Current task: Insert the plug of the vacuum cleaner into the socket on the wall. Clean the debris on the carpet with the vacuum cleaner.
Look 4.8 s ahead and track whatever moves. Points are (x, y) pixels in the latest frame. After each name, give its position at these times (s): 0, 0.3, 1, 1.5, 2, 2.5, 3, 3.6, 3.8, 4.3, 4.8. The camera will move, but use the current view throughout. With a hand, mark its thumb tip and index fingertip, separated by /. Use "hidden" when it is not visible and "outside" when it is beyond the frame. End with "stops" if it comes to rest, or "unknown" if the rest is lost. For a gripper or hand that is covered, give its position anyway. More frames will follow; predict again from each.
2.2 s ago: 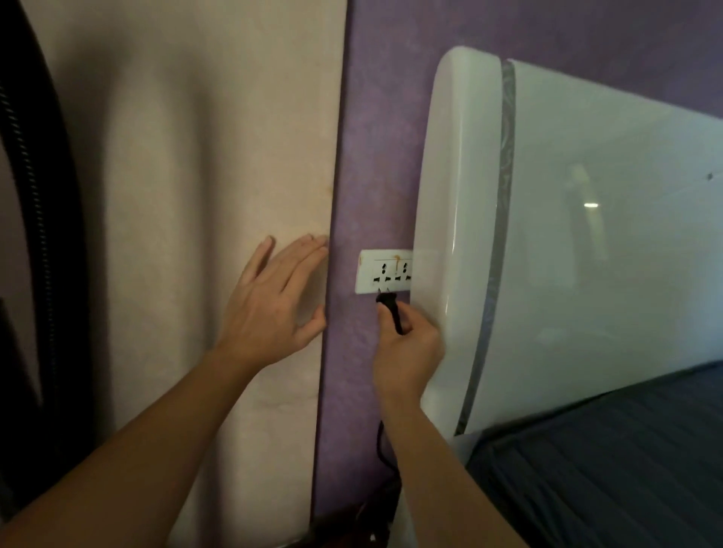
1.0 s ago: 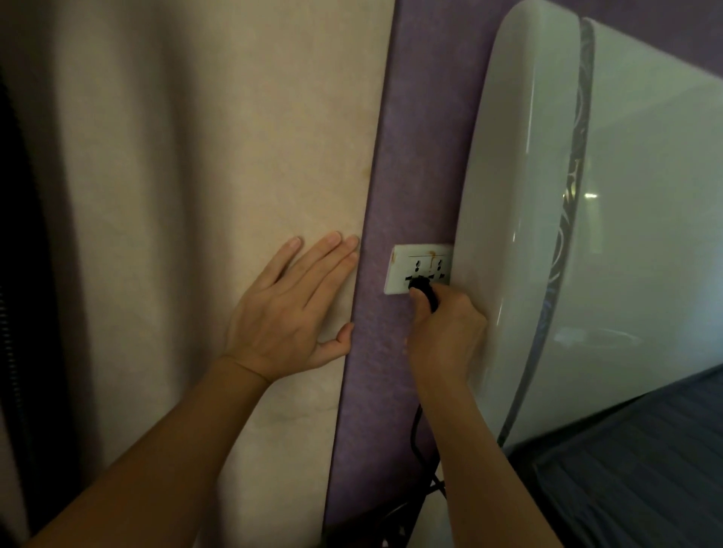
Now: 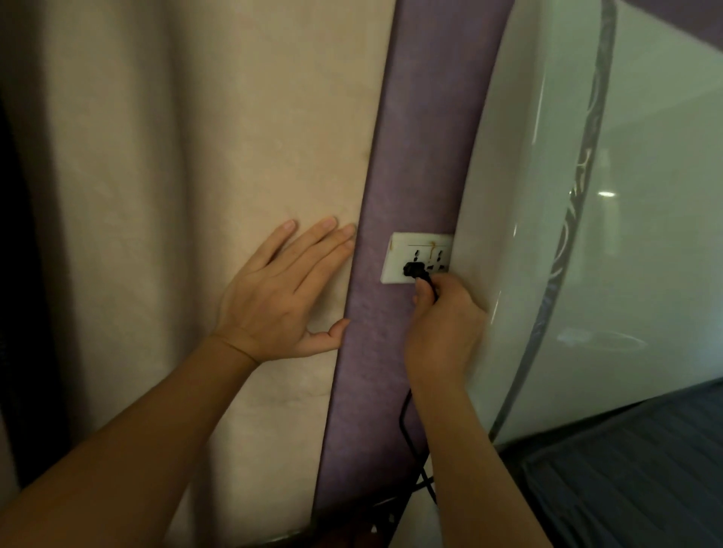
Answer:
left hand: (353, 306)/(342, 231) (355, 306)/(350, 234) (337, 314)/(280, 230) unknown
right hand: (427, 281)/(426, 277) (406, 302)/(431, 273) (354, 289)/(357, 251) unknown

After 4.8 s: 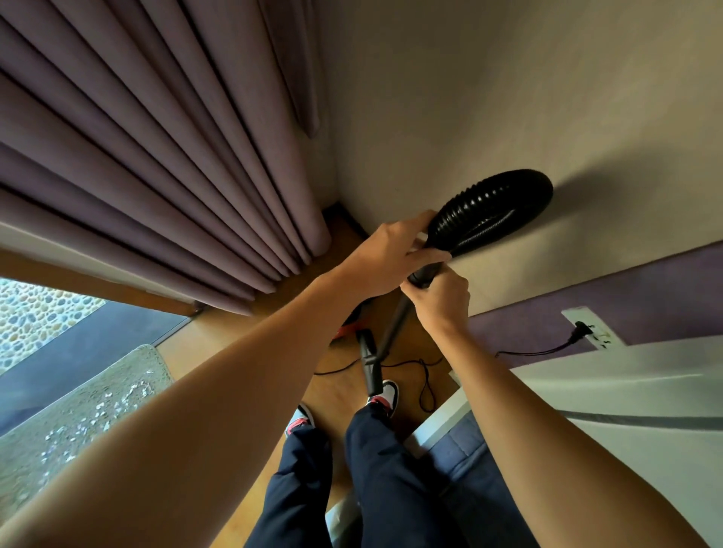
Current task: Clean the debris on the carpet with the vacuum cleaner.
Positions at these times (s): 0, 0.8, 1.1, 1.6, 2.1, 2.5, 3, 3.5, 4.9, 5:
black vacuum wand with floor nozzle and hose: (415, 285) (275, 368) (244, 387) (186, 435) (132, 471) (137, 485) (162, 469) (200, 466) (230, 433) (230, 432)
left hand: (442, 257)/(442, 237) (284, 383)/(276, 351) (250, 398)/(249, 373) (203, 438)/(202, 415) (142, 483)/(131, 479) (145, 479)/(151, 479) (170, 456)/(172, 454) (202, 451)/(194, 453) (237, 425)/(220, 428) (237, 425)/(220, 428)
right hand: (402, 277)/(417, 276) (282, 356)/(289, 351) (234, 389)/(263, 372) (189, 453)/(197, 425) (178, 490)/(179, 470) (186, 503)/(187, 484) (193, 482)/(177, 474) (228, 480)/(219, 474) (309, 353)/(303, 324) (303, 359)/(300, 327)

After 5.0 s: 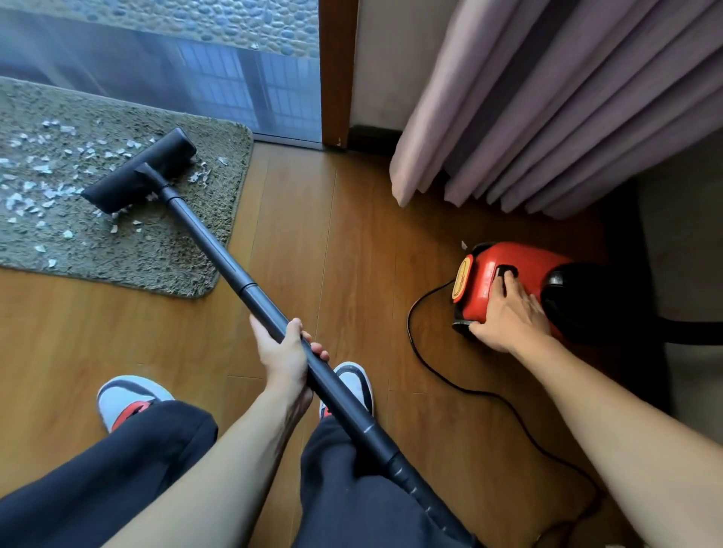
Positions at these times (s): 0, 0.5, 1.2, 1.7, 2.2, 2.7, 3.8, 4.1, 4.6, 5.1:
black vacuum wand with floor nozzle and hose: (277, 324) (240, 323) (97, 304) (106, 373) (98, 379) (99, 325) (100, 340) (114, 373) (102, 309) (118, 256)
left hand: (298, 325)/(267, 305) (277, 322)/(242, 308) (157, 291)/(139, 274) (147, 338)/(136, 325) (122, 332)/(117, 326) (148, 314)/(110, 297) (169, 343)/(127, 316) (177, 370)/(133, 342) (149, 305)/(113, 281) (155, 255)/(138, 240)
right hand: (465, 324)/(500, 274) (287, 416)/(288, 391) (79, 416)/(99, 407) (89, 541)/(90, 487) (55, 527)/(73, 468) (81, 449)/(63, 402) (99, 501)/(88, 427) outside/(104, 481) (80, 447)/(84, 421) (91, 350)/(98, 337)

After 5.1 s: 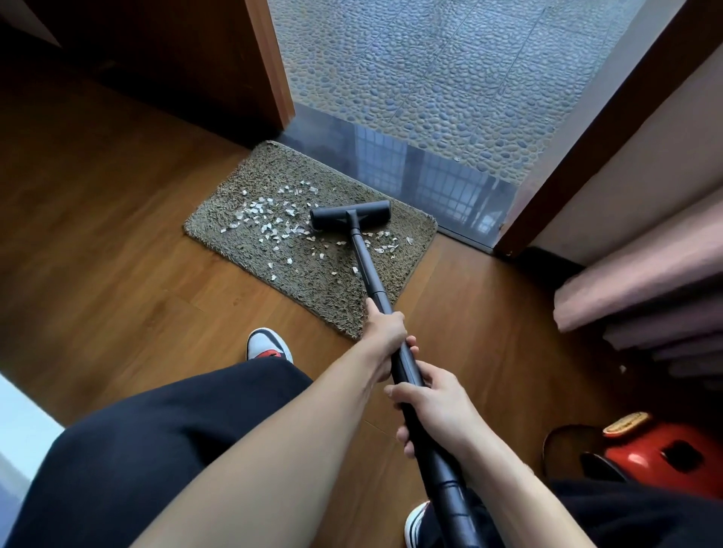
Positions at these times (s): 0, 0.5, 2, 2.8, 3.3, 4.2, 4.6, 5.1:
black vacuum wand with floor nozzle and hose: (390, 322) (410, 386) (361, 339) (404, 439) (394, 446) (391, 403) (414, 470) (417, 399)
left hand: (396, 323)/(380, 303) (421, 392)/(400, 361) (374, 338)/(346, 314) (428, 450)/(388, 404) (421, 457)/(380, 412) (409, 401)/(373, 365) (435, 475)/(391, 427) (433, 402)/(397, 365)
right hand: (387, 392)/(389, 384) (414, 505)/(413, 487) (354, 415)/(358, 406) outside outside/(392, 547) (390, 520)/(398, 521) outside (417, 522)/(421, 520)

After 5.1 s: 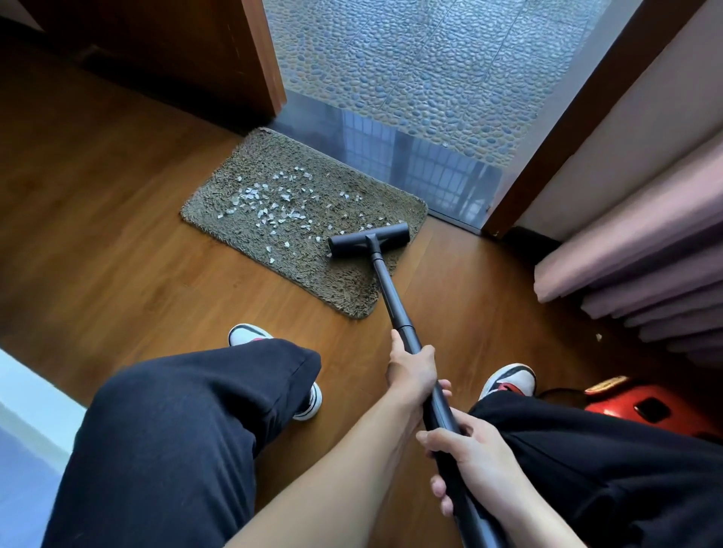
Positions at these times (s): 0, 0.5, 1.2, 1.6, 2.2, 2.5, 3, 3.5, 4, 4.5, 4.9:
black vacuum wand with floor nozzle and hose: (415, 350) (414, 302) (417, 348) (413, 371) (406, 348) (395, 327) (386, 321) (384, 374) (354, 314) (350, 302) (368, 342)
left hand: (428, 355)/(395, 327) (423, 298)/(393, 278) (433, 358)/(402, 330) (431, 384)/(398, 350) (415, 348)/(387, 320) (404, 328)/(381, 303) (397, 327)/(372, 303) (399, 382)/(375, 346) (366, 318)/(339, 297) (365, 305)/(340, 286) (385, 346)/(351, 319)
right hand: (419, 444)/(422, 443) (410, 354)/(415, 355) (426, 442)/(436, 448) (426, 487)/(437, 497) (406, 420)/(413, 416) (392, 390)/(395, 365) (387, 386)/(389, 357) (394, 474)/(400, 423) (357, 379)/(356, 365) (353, 356)/(354, 347) (375, 412)/(374, 393)

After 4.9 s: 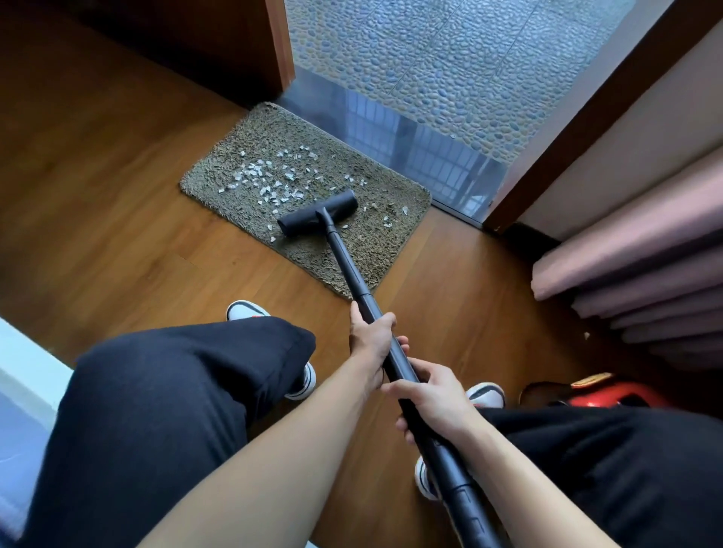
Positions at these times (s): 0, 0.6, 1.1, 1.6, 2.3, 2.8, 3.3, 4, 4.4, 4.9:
black vacuum wand with floor nozzle and hose: (376, 322) (381, 224) (327, 188) (282, 170) (316, 200) (300, 196) (261, 172) (281, 174) (301, 165) (293, 197)
left hand: (392, 327)/(358, 300) (390, 230)/(369, 222) (341, 199)/(307, 186) (300, 187)/(272, 178) (338, 224)/(308, 213) (319, 219)/(288, 212) (281, 189)/(253, 186) (297, 195)/(271, 180) (314, 191)/(292, 175) (308, 224)/(286, 205)
right hand: (383, 390)/(382, 372) (394, 274)/(395, 252) (337, 223)/(336, 197) (286, 197)/(282, 179) (320, 227)/(329, 229) (303, 226)/(299, 210) (267, 198)/(264, 193) (266, 202)/(276, 196) (285, 190)/(288, 185) (264, 236)/(277, 231)

